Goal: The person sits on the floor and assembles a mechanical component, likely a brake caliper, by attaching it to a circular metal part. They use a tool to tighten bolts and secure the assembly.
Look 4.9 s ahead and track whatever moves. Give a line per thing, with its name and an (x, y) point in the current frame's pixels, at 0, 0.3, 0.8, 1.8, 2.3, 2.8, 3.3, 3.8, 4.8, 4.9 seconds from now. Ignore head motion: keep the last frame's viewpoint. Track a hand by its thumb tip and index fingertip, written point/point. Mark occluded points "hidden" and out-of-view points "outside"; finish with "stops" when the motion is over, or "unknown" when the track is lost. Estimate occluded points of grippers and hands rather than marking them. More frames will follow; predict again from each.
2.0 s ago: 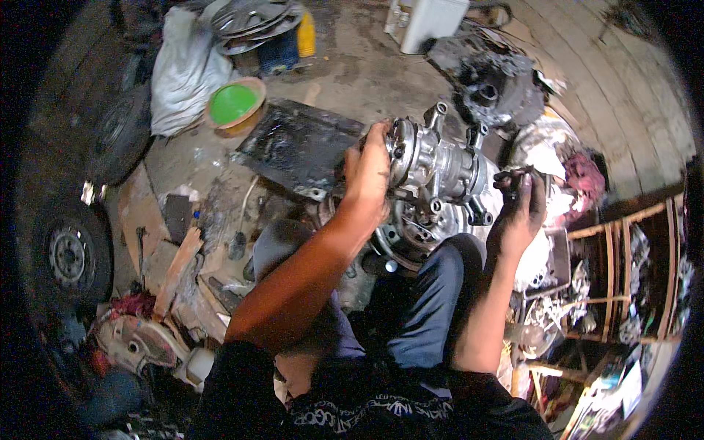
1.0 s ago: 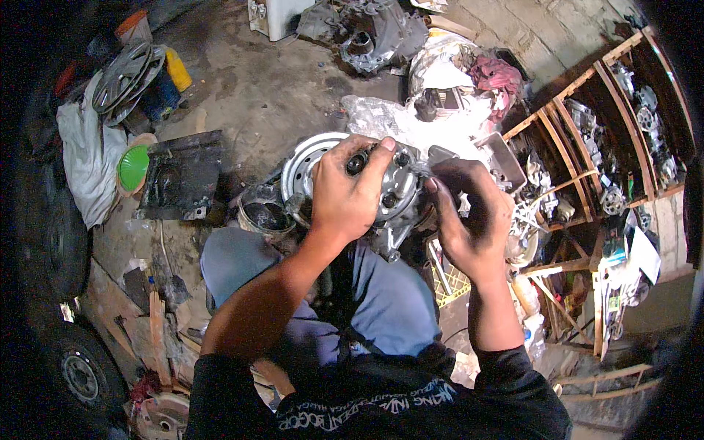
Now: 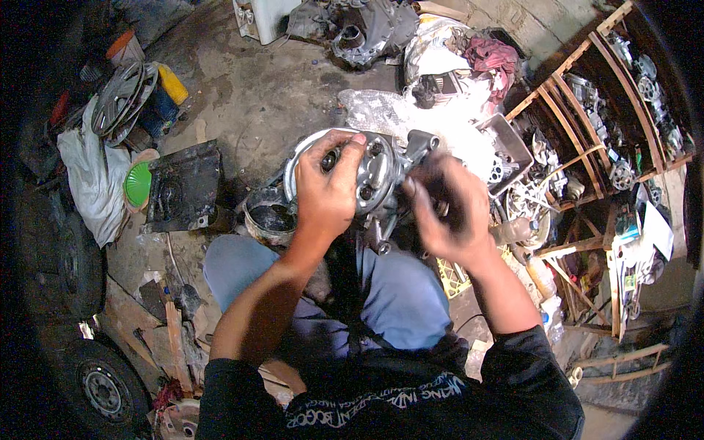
silver metal compressor: (385, 183) (381, 181) (377, 180) (369, 183) (367, 188) (379, 170) (385, 163) (380, 158) (373, 169) (374, 170)
small piece of sandpaper: (403, 173) (397, 158) (388, 165) (380, 172) (377, 188) (373, 203) (377, 196) (379, 193) (384, 187) (391, 178)
left hand: (356, 139)/(357, 145) (356, 144)/(355, 146) (343, 141)/(350, 147) (337, 146)/(343, 157) (347, 151)/(347, 149) (348, 138)/(346, 143) (353, 127)/(352, 142) (351, 122)/(355, 139) (334, 122)/(347, 134) (332, 123)/(346, 136)
right hand: (411, 182)/(418, 178) (409, 172)/(416, 167) (397, 181)/(411, 173) (391, 185)/(405, 173) (392, 162)/(401, 146) (377, 217)/(383, 211) (377, 208)/(380, 201) (380, 199)/(387, 197) (400, 187)/(401, 183) (404, 187)/(404, 181)

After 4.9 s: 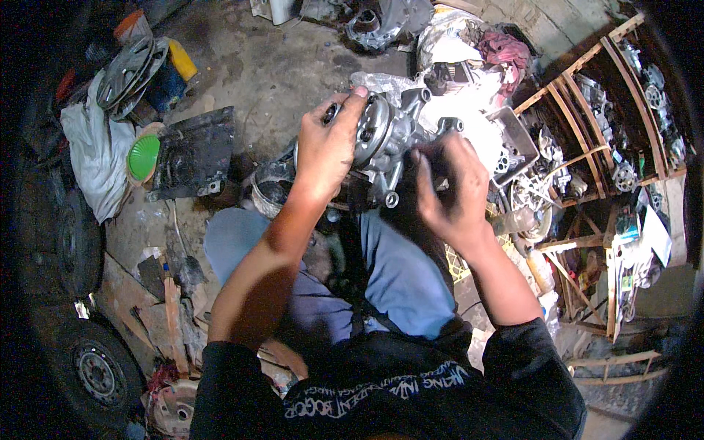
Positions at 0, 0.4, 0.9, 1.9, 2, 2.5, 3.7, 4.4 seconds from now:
silver metal compressor: (396, 141) (396, 143) (397, 147) (395, 145) (396, 148) (396, 149) (412, 159) (412, 157)
small piece of sandpaper: (415, 147) (410, 152) (415, 159) hidden hidden (415, 155) (450, 138) hidden
left hand: (359, 91)/(369, 107) (359, 94)/(361, 109) (364, 101)/(359, 110) (354, 98)/(356, 112) (355, 98)/(359, 111) (362, 101)/(361, 113) (388, 117)/(378, 116) (390, 114)/(379, 116)
right hand: (426, 157)/(427, 151) (423, 156)/(428, 154) (424, 161)/(434, 163) (425, 164)/(431, 164) (420, 171)/(428, 172) (417, 173)/(433, 171) (465, 151)/(465, 138) (469, 177)/(459, 149)

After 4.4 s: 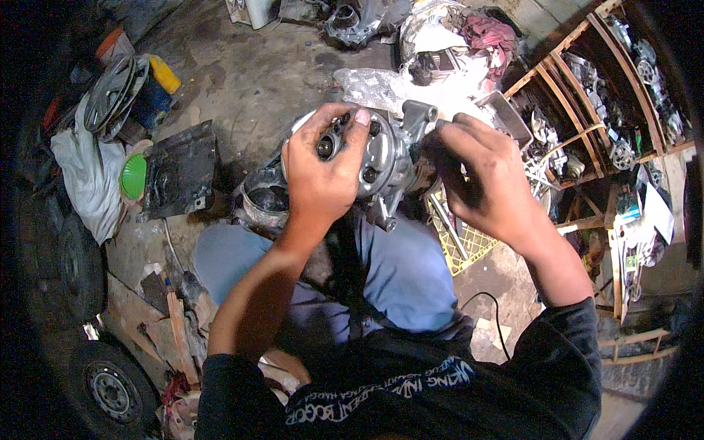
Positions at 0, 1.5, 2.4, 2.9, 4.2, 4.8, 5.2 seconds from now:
silver metal compressor: (389, 157) (389, 158) (392, 158) (393, 160) (397, 160) (383, 137) (374, 116)
small piece of sandpaper: hidden hidden (426, 125) (419, 126) (445, 146) hidden hidden
left hand: (361, 115)/(352, 116) (359, 116)/(351, 116) (363, 115)/(353, 117) (367, 117)/(357, 118) (365, 117)/(357, 116) (326, 88)/(337, 100) (305, 69)/(326, 79)
right hand: (452, 173)/(437, 144) (440, 179)/(434, 149) (449, 130)/(441, 119) (439, 138)/(432, 121) (459, 159)/(455, 144) (454, 126)/(462, 104) (451, 85)/(449, 66)

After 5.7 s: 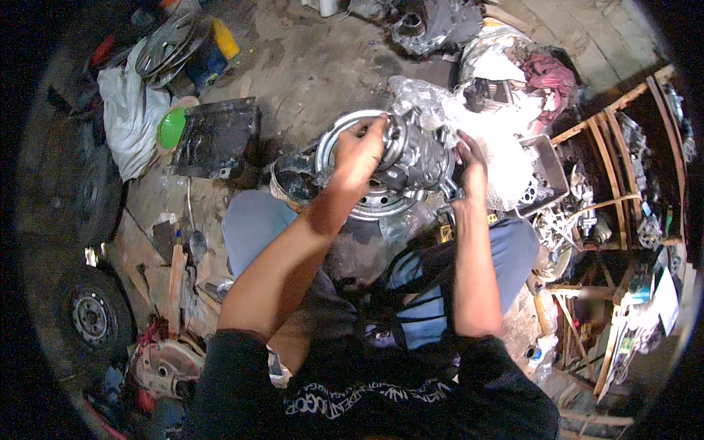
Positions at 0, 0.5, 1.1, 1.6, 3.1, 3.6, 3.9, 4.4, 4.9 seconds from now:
silver metal compressor: (414, 154) (397, 185) (390, 186) (383, 184) (384, 187) stops
left hand: (382, 115)/(382, 127) (381, 153)/(371, 160) (378, 159)/(358, 166) (385, 156)/(371, 161) (391, 154)/(377, 158) (391, 153)/(375, 157) (391, 154)/(373, 155) (392, 154)/(377, 155) (398, 156)/(375, 158)
right hand: (460, 145)/(458, 131) (432, 181)/(430, 173) (423, 174)/(424, 169) (404, 182)/(406, 177) (401, 185)/(401, 179) (402, 184)/(403, 175) (400, 184)/(402, 175) (402, 181)/(404, 173) (413, 177)/(417, 175)

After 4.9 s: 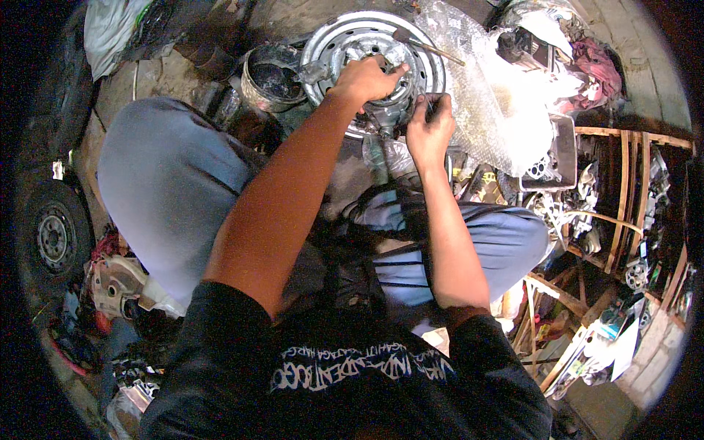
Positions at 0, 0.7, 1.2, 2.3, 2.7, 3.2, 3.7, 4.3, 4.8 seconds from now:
silver metal compressor: (387, 102) (388, 111) (388, 113) (396, 115) (401, 116) stops
left hand: (410, 69)/(380, 65) (416, 80)/(381, 69) (416, 80)/(379, 69) (414, 76)/(390, 75) (420, 78)/(393, 75) (421, 79)/(397, 84) (426, 82)/(399, 80) stops
right hand: (422, 98)/(428, 98) (416, 116)/(418, 114) (409, 114)/(411, 115) (423, 116)/(423, 118) (428, 118)/(430, 119) (429, 121)/(431, 122) (430, 121)/(433, 122) (425, 122)/(427, 122) (425, 120)/(428, 117)

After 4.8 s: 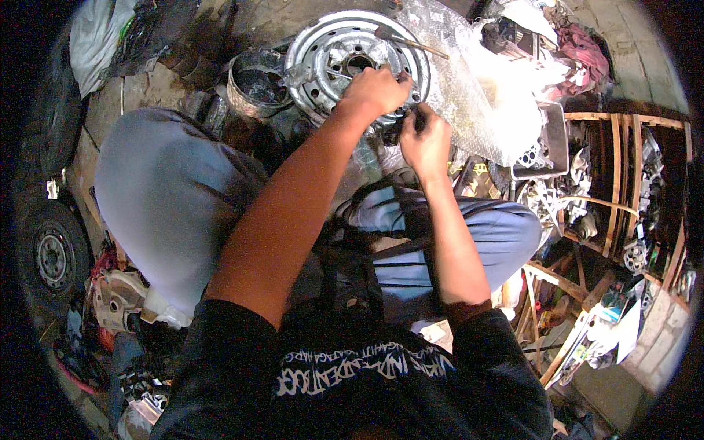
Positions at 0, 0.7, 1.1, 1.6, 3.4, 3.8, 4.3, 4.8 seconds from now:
silver metal compressor: (388, 118) (388, 118) (387, 117) (389, 119) (372, 115) stops
left hand: (410, 79)/(386, 83) (408, 80)/(383, 80) (407, 79)/(384, 84) (412, 80)/(385, 81) (389, 77)/(372, 75) stops
right hand: (410, 116)/(413, 113) (411, 113)/(416, 111) (410, 116)/(413, 113) (414, 120)/(416, 114) (395, 123)/(402, 117) (403, 118)/(407, 118) (401, 121)/(403, 118) (397, 123)/(400, 120)

